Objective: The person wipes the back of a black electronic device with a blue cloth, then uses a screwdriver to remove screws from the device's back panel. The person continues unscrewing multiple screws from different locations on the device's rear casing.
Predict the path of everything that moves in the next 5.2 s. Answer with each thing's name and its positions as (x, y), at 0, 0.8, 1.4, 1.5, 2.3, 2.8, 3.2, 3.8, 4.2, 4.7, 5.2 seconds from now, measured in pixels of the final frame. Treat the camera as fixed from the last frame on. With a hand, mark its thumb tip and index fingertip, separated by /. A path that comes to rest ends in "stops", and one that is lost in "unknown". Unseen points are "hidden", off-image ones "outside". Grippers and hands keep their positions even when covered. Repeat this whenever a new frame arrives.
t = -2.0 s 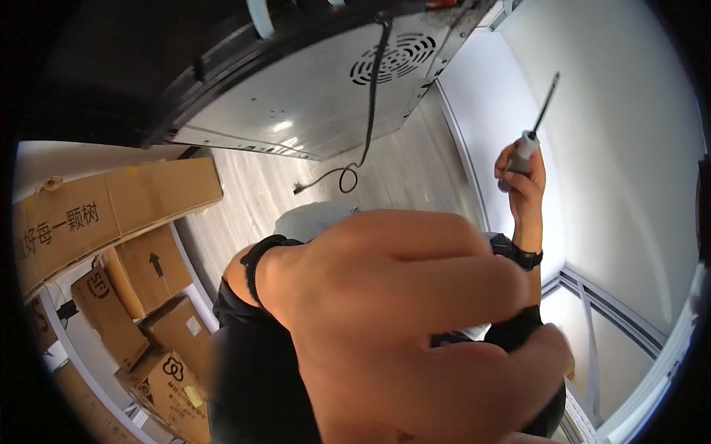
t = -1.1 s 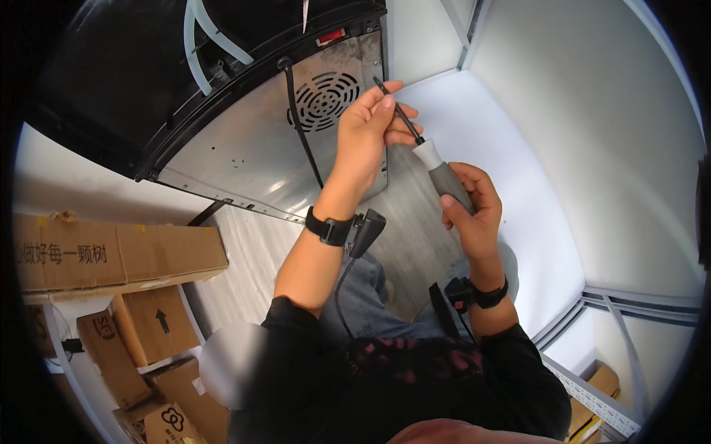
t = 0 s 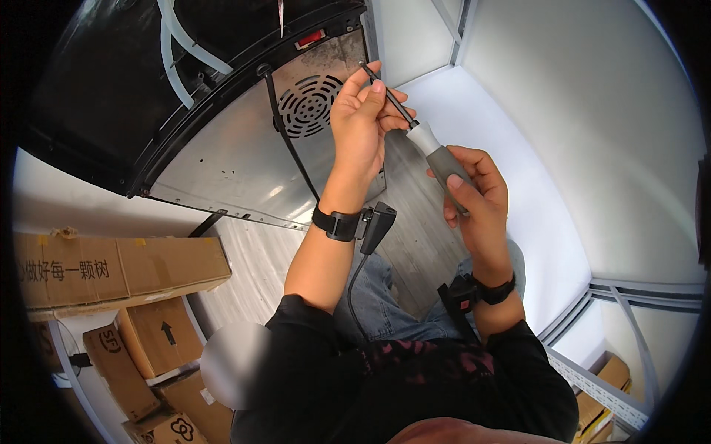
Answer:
gray-handled screwdriver: (423, 139) (430, 128) (428, 127) (429, 126) (437, 127) (432, 132) (436, 130) (433, 132) (435, 132) (432, 137) (426, 144)
left hand: (378, 80)/(380, 66) (388, 78)/(400, 80) (389, 74)/(411, 96) (394, 77)/(413, 99) (408, 82)/(423, 100) (408, 84)/(426, 103) (411, 89)/(428, 101) (405, 90)/(420, 90) (385, 83)/(408, 80) (352, 69)/(382, 64) (354, 71)/(378, 68)
right hand: (450, 176)/(449, 153) (446, 200)/(487, 161) (457, 190)/(476, 165) (455, 190)/(473, 163) (463, 182)/(483, 156) (458, 180)/(496, 156) (450, 187)/(507, 151) (454, 191)/(503, 150) (454, 186)/(482, 156) (457, 183)/(469, 156) (448, 187)/(456, 159)

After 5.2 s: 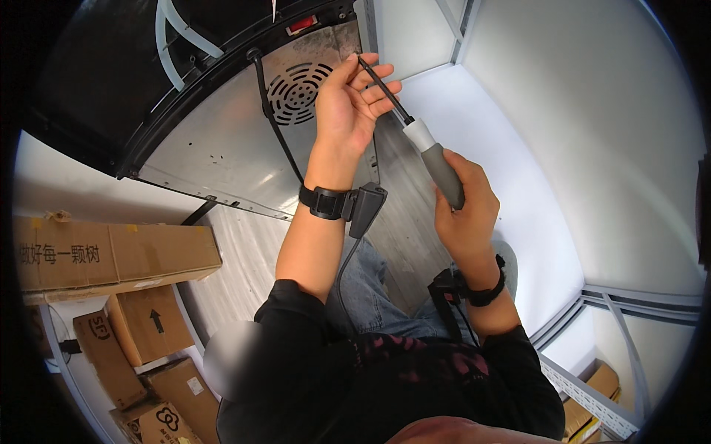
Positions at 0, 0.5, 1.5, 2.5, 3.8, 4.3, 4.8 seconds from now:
gray-handled screwdriver: (419, 135) (419, 144) (538, 203) (513, 206) (406, 156) stops
small metal screw: (357, 54) (356, 56) (480, 180) (493, 204) stops
left hand: (349, 60)/(373, 59) (347, 61)/(370, 63) (477, 178)/(476, 183) (469, 183)/(471, 180) (360, 96)/(374, 91) (363, 96)/(378, 92) (372, 98)/(379, 89)
right hand: (441, 181)/(449, 152) (435, 191)/(445, 166) (541, 227)/(547, 221) (517, 226)/(516, 224) (436, 189)/(428, 173) (426, 195)/(435, 166) (418, 207)/(438, 171)

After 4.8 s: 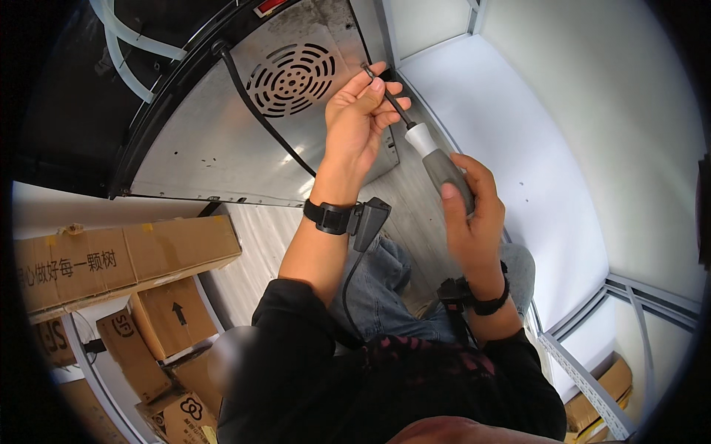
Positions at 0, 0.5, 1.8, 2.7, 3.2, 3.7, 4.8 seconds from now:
gray-handled screwdriver: (421, 140) (428, 137) (430, 140) (445, 155) (493, 194) (516, 234) (460, 171)
small metal screw: (363, 65) (363, 66) (364, 67) (381, 81) (483, 137) (507, 175) (515, 187)
left hand: (377, 78)/(385, 67) (377, 76)/(386, 68) (355, 75)/(382, 66) (373, 82)/(391, 78) (470, 130)/(472, 133) (501, 175)/(501, 175) (428, 122)/(443, 126)
right hand: (434, 200)/(456, 159) (442, 192)/(477, 152) (446, 186)/(463, 165) (464, 196)/(480, 178) (511, 216)/(504, 210) (520, 256)/(516, 253) (478, 201)/(479, 191)

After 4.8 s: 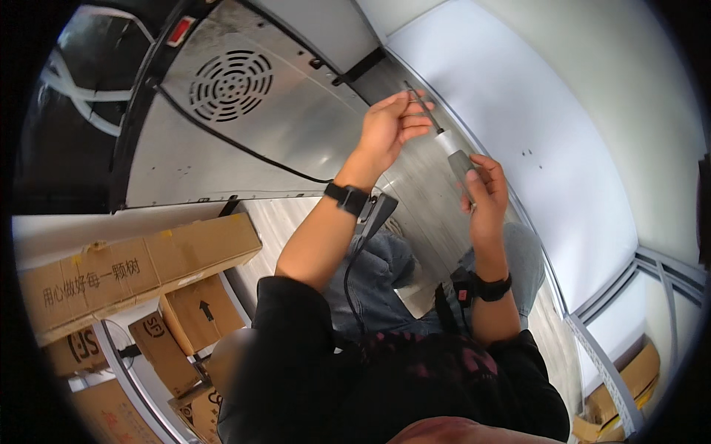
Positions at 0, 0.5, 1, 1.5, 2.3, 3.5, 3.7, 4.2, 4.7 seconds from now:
gray-handled screwdriver: (447, 143) (388, 142) (387, 139) (389, 136) (388, 132) (388, 139) (390, 139) (389, 140) (389, 145)
left hand: (404, 95)/(423, 96) (338, 87)/(352, 77) (337, 86)/(348, 78) (339, 84)/(350, 77) (355, 85)/(355, 77) (355, 84)/(353, 78) stops
right hand: (470, 175)/(471, 162) (414, 175)/(415, 156) (423, 164)/(412, 154) (421, 163)/(415, 151) (403, 177)/(423, 143) (412, 173)/(424, 145) (408, 173)/(425, 144) (409, 171)/(421, 143) (404, 175)/(407, 154)

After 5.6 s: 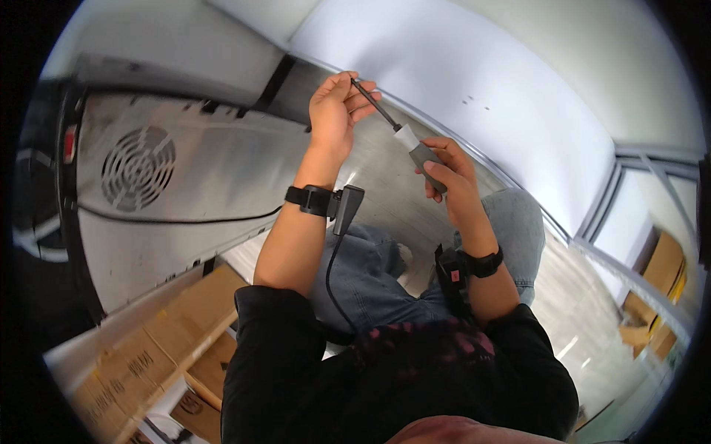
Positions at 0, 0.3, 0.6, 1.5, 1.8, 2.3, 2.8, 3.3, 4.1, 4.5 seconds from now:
gray-handled screwdriver: (405, 138) (460, 149) (474, 166) (418, 138) (328, 231) (203, 295) (197, 322) (197, 326) (195, 320) (192, 326)
small metal screw: (352, 79) (436, 95) (442, 100) hidden hidden hidden hidden hidden hidden hidden
left hand: (345, 78)/(358, 77) (430, 87)/(434, 90) (442, 98)/(444, 100) (359, 72)/(382, 69) (222, 195)/(247, 173) (147, 274)/(151, 254) (143, 279)/(144, 262) (142, 281)/(143, 264) (142, 277)/(145, 256) (145, 281)/(145, 258)
right hand: (430, 163)/(424, 145) (471, 172)/(471, 161) (479, 190)/(481, 180) (443, 169)/(434, 145) (377, 245)/(357, 208) (240, 317)/(234, 289) (228, 357)/(230, 334) (227, 363)/(227, 337) (226, 362)/(225, 335) (217, 366)/(214, 350)

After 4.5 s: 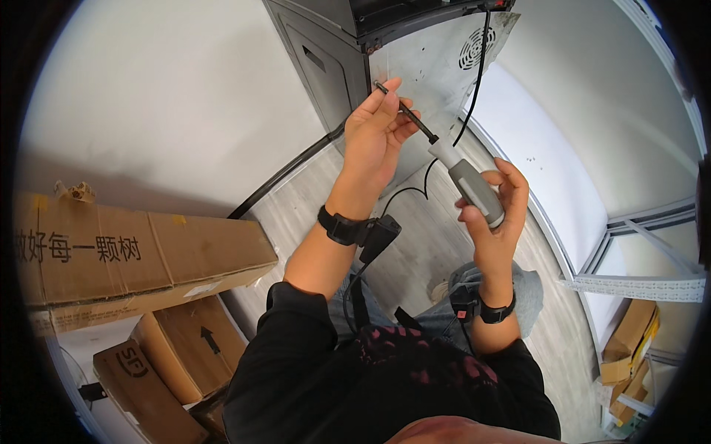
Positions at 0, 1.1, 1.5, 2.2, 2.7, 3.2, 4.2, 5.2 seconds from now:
gray-handled screwdriver: (444, 152) (442, 157) (438, 160) (437, 161) (444, 169) (550, 158) (545, 205) (487, 176)
small metal screw: (375, 82) (378, 83) (376, 83) (378, 83) (378, 92) (488, 111) (521, 160) hidden
left hand: (388, 93)/(400, 82) (397, 92)/(403, 82) (393, 95)/(400, 83) (393, 97)/(401, 82) (373, 96)/(396, 86) (483, 108)/(491, 111) (518, 163)/(518, 160) (419, 132)/(439, 131)
right hand: (469, 196)/(491, 167) (466, 195)/(482, 165) (459, 199)/(473, 166) (442, 207)/(454, 170) (453, 208)/(464, 177) (566, 193)/(563, 163) (549, 221)/(549, 211) (514, 202)/(509, 179)

